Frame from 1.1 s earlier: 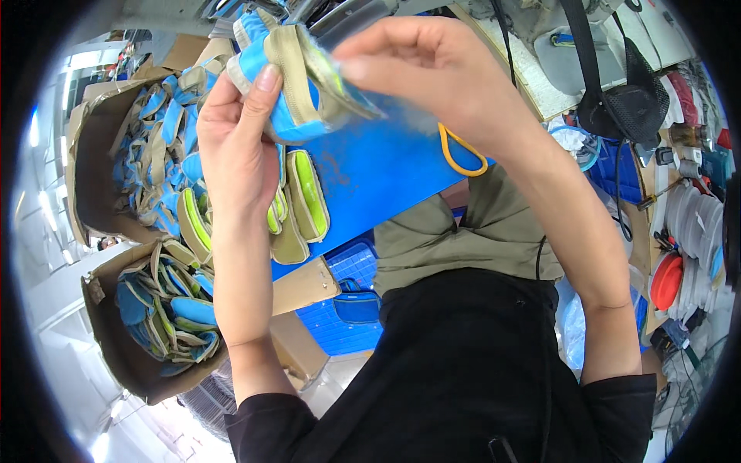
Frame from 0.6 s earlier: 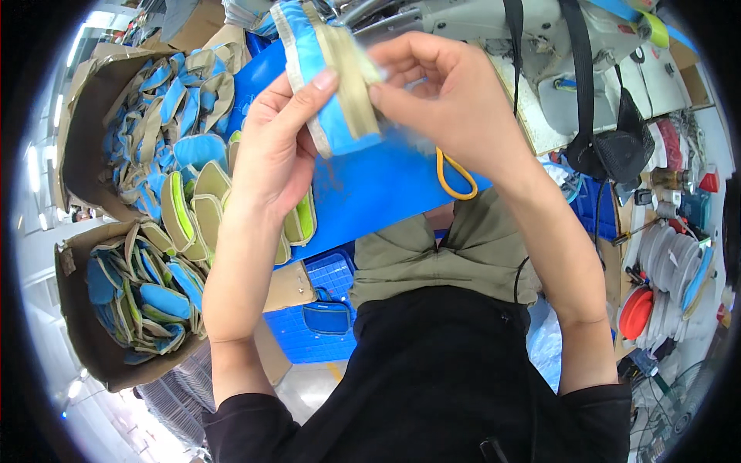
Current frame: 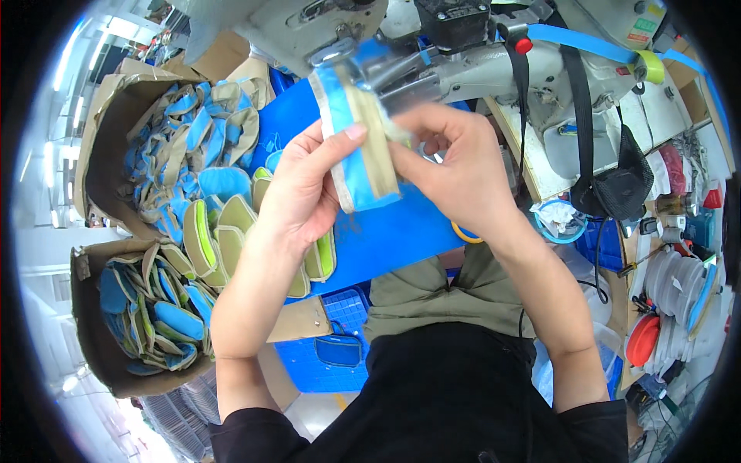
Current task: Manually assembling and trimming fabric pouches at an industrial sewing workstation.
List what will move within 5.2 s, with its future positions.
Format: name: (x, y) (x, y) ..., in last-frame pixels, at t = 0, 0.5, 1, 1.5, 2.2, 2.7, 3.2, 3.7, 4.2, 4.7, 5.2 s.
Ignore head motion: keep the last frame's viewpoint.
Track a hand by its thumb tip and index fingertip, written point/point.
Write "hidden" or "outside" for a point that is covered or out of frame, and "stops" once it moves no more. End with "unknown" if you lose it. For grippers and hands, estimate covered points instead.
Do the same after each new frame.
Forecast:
blue and khaki fabric pouch: (357, 137) (361, 137) (356, 127) (342, 120) (351, 126) (346, 123) (354, 135) (352, 136) (349, 137) (356, 137) (357, 133)
left hand: (358, 128)/(370, 115) (368, 127)/(374, 121) (359, 106)/(364, 99) (348, 109)/(354, 101) (356, 105)/(359, 98) (350, 113)/(356, 101) (347, 97)/(350, 88) (323, 104)/(340, 94) (335, 111)/(338, 98) (351, 105)/(348, 91) (361, 111)/(361, 103)
right hand: (389, 152)/(393, 132) (397, 163)/(403, 153) (384, 141)/(389, 131) (378, 131)/(385, 113) (380, 139)/(384, 123) (377, 135)/(381, 117) (379, 133)/(377, 118) (377, 134)/(375, 116) (377, 150)/(370, 130) (385, 161)/(379, 142) (386, 153)/(383, 135)

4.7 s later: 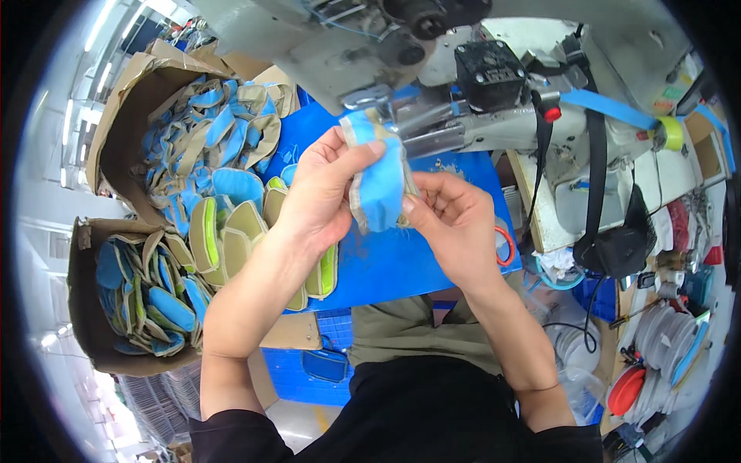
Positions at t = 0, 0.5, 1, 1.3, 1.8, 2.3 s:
left hand: (377, 141)/(376, 125) (387, 150)/(387, 140) (398, 139)/(395, 135) (383, 162)/(393, 152) (386, 156)/(396, 155) (375, 151)/(381, 139)
right hand: (403, 201)/(399, 181) (404, 193)/(403, 174) (404, 181)/(403, 164) (405, 176)/(404, 153) (409, 183)/(412, 168) (400, 172)/(406, 155)

